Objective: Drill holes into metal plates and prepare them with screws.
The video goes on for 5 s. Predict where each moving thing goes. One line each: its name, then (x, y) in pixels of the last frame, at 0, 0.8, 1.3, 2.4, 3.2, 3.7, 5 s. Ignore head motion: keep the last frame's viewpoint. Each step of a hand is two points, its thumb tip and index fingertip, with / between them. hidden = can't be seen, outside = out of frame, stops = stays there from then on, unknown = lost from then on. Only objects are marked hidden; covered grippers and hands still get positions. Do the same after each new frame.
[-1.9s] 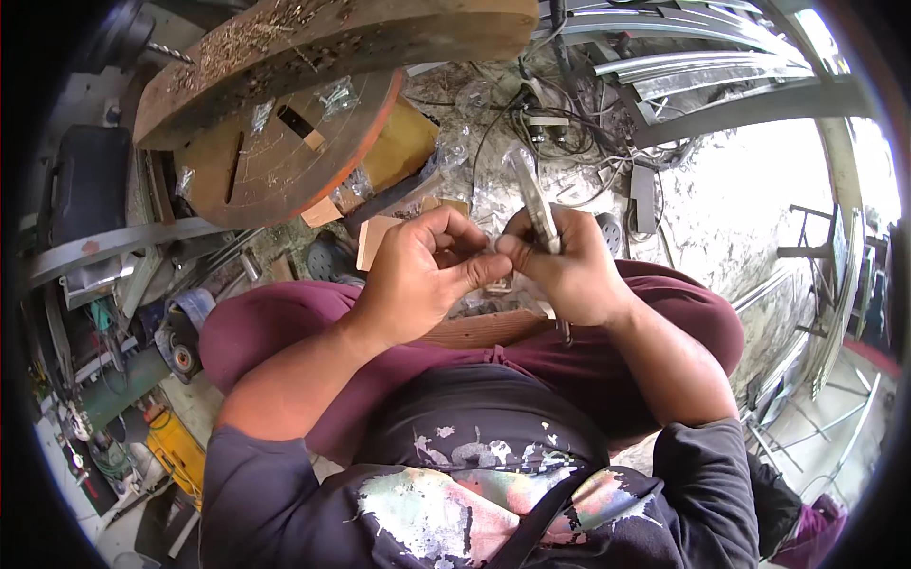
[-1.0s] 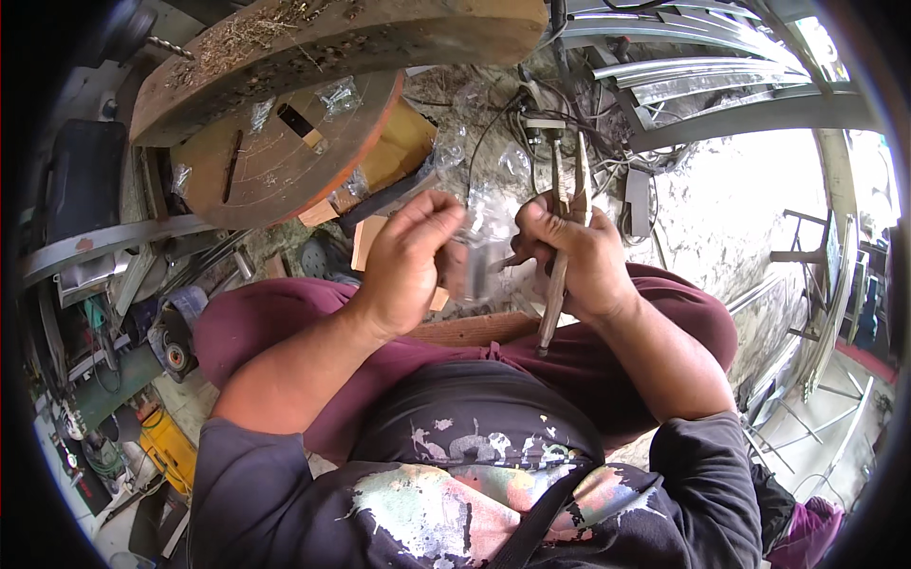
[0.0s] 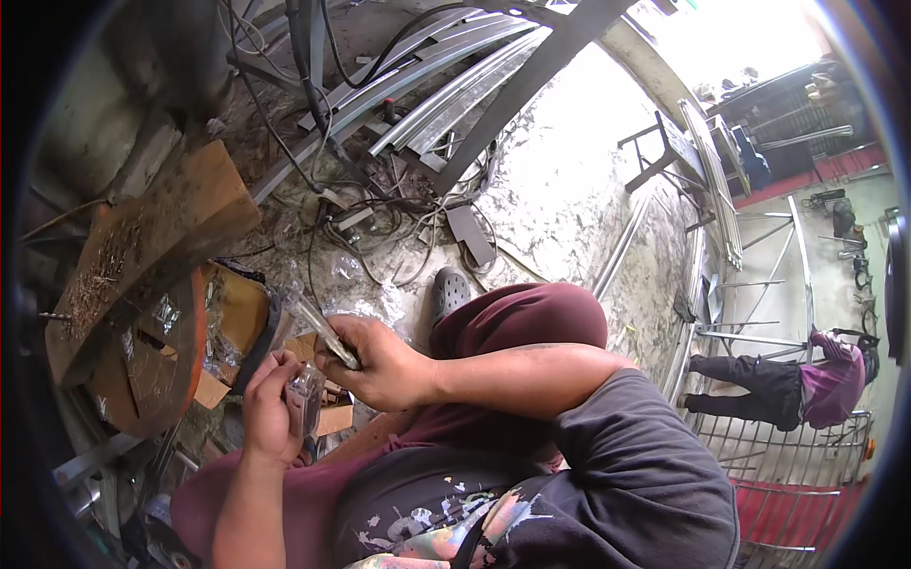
long-nose locking pliers: (339, 349) (343, 339) (363, 312) (337, 303) (324, 293) (359, 337) (348, 329)
metal hinge plate with holes: (307, 401) (317, 398) hidden (341, 376) (320, 365) (382, 387) (330, 385)
clear plastic bag: (307, 387) (317, 383) (325, 363) (330, 365) (315, 352) (369, 387) (325, 370)
left hand: (287, 360)/(294, 355) (297, 368)/(298, 361) (312, 362)/(303, 356) (305, 334)/(294, 336) (292, 318)/(287, 319) (366, 393)/(343, 374) (301, 344)/(294, 330)
right hand: (320, 364)/(329, 356) (319, 354)/(333, 352) (332, 334)/(338, 335) (317, 334)/(329, 327) (298, 310)/(308, 319) (343, 354)/(357, 360) (315, 321)/(315, 329)

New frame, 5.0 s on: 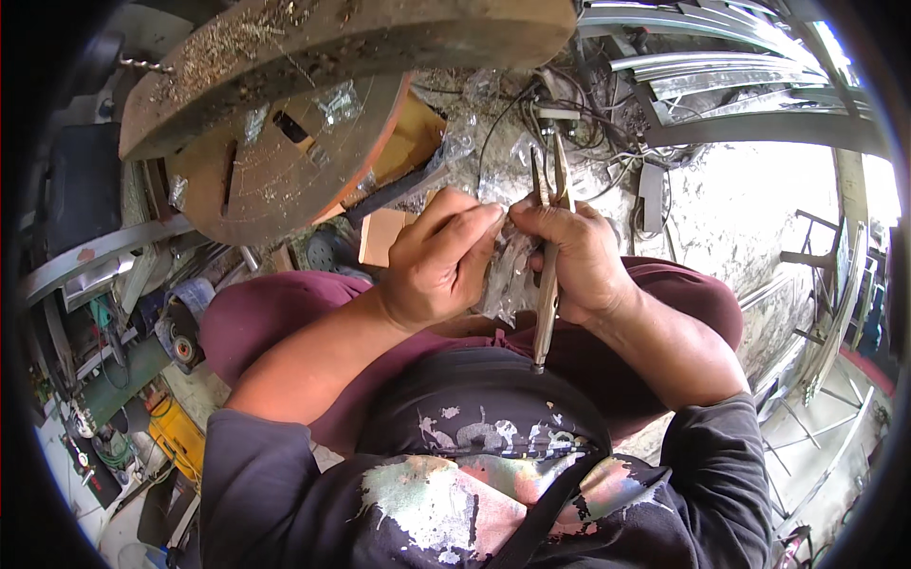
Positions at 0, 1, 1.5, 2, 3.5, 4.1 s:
long-nose locking pliers: (552, 235) (554, 204) (540, 215) (480, 276) (612, 122) (556, 160)
metal hinge plate with holes: (501, 282) (494, 263) (490, 254) hidden (492, 183) (491, 175)
clear plastic bag: (505, 263) (516, 239) (498, 238) hidden (504, 190) (495, 169)
left hand: (494, 221)/(502, 204) (511, 187)/(506, 185) (505, 186)/(497, 191) (500, 211)/(506, 211) (509, 189)/(499, 157) (510, 192)/(503, 156)
right hand: (521, 205)/(513, 213) (519, 186)/(517, 201) (515, 204)/(534, 198) (488, 267)/(490, 230) (605, 142)/(619, 143) (525, 179)/(541, 164)

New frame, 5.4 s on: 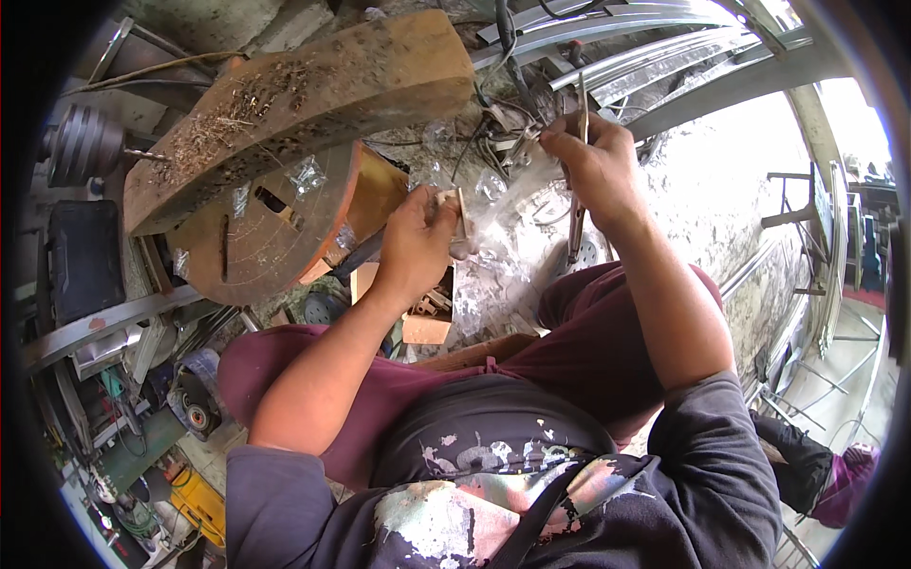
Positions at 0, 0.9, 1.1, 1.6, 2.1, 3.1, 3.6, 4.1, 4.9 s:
long-nose locking pliers: (581, 164) (597, 160) (597, 159) (596, 159) (595, 156) (597, 165) (601, 179) (530, 234) (482, 315)
metal hinge plate with holes: (528, 147) (548, 128) (548, 128) (547, 131) (543, 122) (563, 112) (550, 139) (467, 197) (318, 231)
metal hinge plate with holes: (451, 213) (460, 219) (456, 225) (488, 257) (433, 205) (384, 213) (342, 222) (244, 253) (244, 253)
left hand: (453, 202)/(453, 207) (480, 224)/(477, 193) (480, 233)/(470, 212) (491, 250)/(485, 249) (438, 204)/(437, 187) (435, 280)/(441, 270) (350, 245)/(334, 191) (371, 281)/(319, 200) (308, 244)/(314, 187)
right hand: (549, 137)/(552, 143) (571, 118)/(572, 124) (569, 119)/(573, 127) (569, 120)/(572, 128) (570, 116)/(567, 117) (576, 119)/(570, 118) (580, 127)/(577, 130) (496, 178)/(490, 182) (457, 247)/(438, 283)

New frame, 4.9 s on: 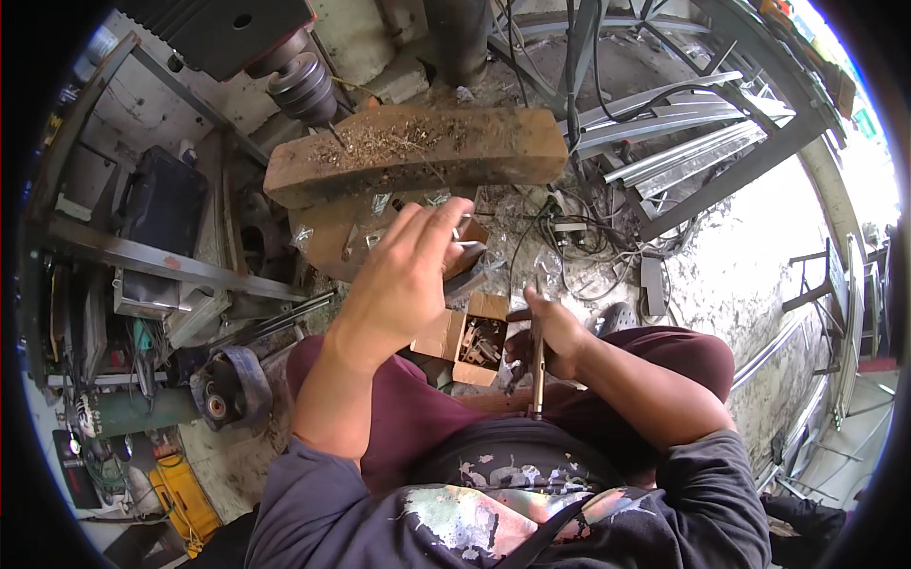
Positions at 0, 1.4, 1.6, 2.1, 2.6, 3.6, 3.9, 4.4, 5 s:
long-nose locking pliers: (538, 349) (489, 265) (488, 266) (481, 274) (457, 296) (464, 294) (466, 294) (424, 248) (351, 244)
metal hinge plate with holes: (463, 232) (426, 192) (429, 193) (427, 201) (405, 199) (420, 200) (420, 202) (368, 158) (324, 172)
left hand: (451, 240)/(469, 202) (384, 179)/(411, 163) (392, 182)/(419, 164) (389, 189)/(439, 167) (373, 187)/(423, 177) (383, 186)/(435, 180) (382, 190)/(434, 183) (374, 206)/(392, 172) (343, 196)/(329, 164)
right hand: (526, 290)/(506, 319) (503, 295)/(468, 296) (501, 296)/(466, 292) (494, 301)/(465, 311) (467, 361)/(449, 363) (468, 332)/(456, 360) (456, 348)/(463, 353) (429, 299)/(421, 313) unknown

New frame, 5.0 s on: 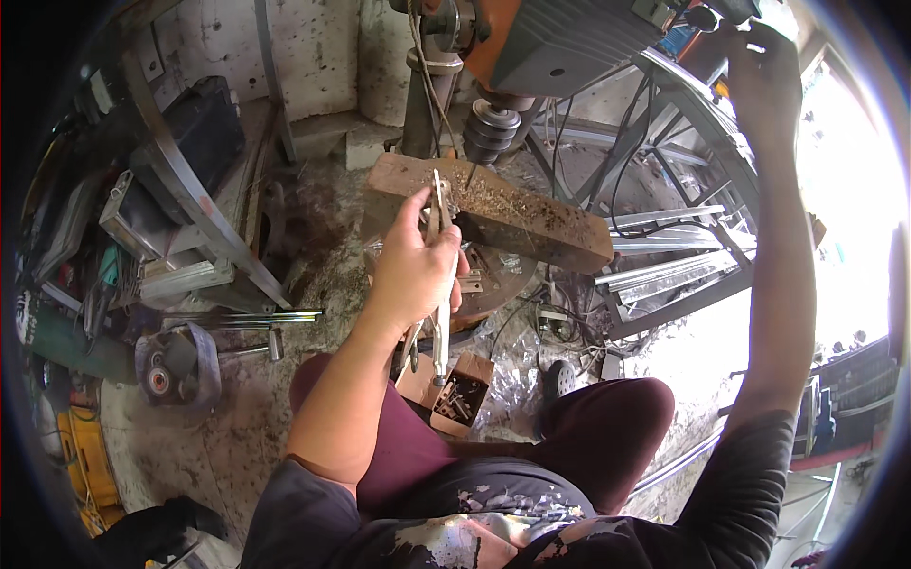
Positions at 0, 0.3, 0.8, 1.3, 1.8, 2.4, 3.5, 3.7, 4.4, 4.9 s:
metal hinge plate with holes: (441, 198) (459, 206) (468, 204) (469, 204) (464, 206) (461, 204) (461, 202) (468, 207) (460, 195) (465, 196)
drill press feed handle with black knob: hidden hidden (705, 80) (705, 109) (682, 137) (678, 140) (691, 123) (689, 116) (682, 90) (666, 111)
left hand: (459, 227)/(439, 191) (472, 232)/(450, 198) (472, 230)/(460, 208) (470, 225)/(462, 207) (466, 228)/(456, 208) (461, 227)/(453, 205) (460, 224)/(455, 208) (471, 228)/(462, 210) (470, 220)/(459, 199) (468, 220)/(458, 199)
right hand: (726, 37)/(743, 29) (727, 28)/(743, 38) (710, 67)/(739, 90) (638, 101)/(681, 126) (616, 109)/(648, 131) (616, 102)/(641, 125) (653, 101)/(680, 115) (676, 100)/(691, 96) (653, 99)/(638, 88) (621, 107)/(645, 114)

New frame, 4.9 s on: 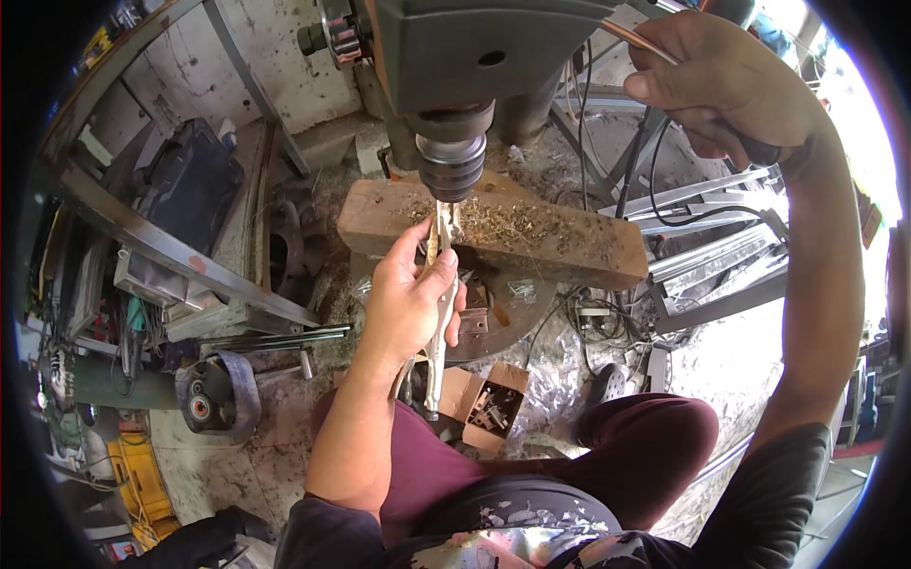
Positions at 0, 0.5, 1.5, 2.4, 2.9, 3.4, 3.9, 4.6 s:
long-nose locking pliers: (438, 302) (432, 301) (453, 290) (530, 384) (528, 392) (558, 399) (534, 453) (546, 457)
metal hinge plate with holes: (453, 220) (451, 221) (454, 218) (522, 300) (555, 343) (591, 337) (522, 409) (515, 420)
drill press feed handle with black knob: (697, 88) (676, 103) hidden outside outside hidden hidden hidden
left hand: (456, 252)/(449, 222) (451, 253)/(445, 223) (463, 245)/(451, 216) (533, 399)/(524, 345) (538, 403)/(534, 351) (563, 422)/(560, 416) (556, 461)/(555, 469) (564, 475)/(550, 485)
right hand: (628, 85)/(666, 90) (610, 106)/(646, 99) unknown

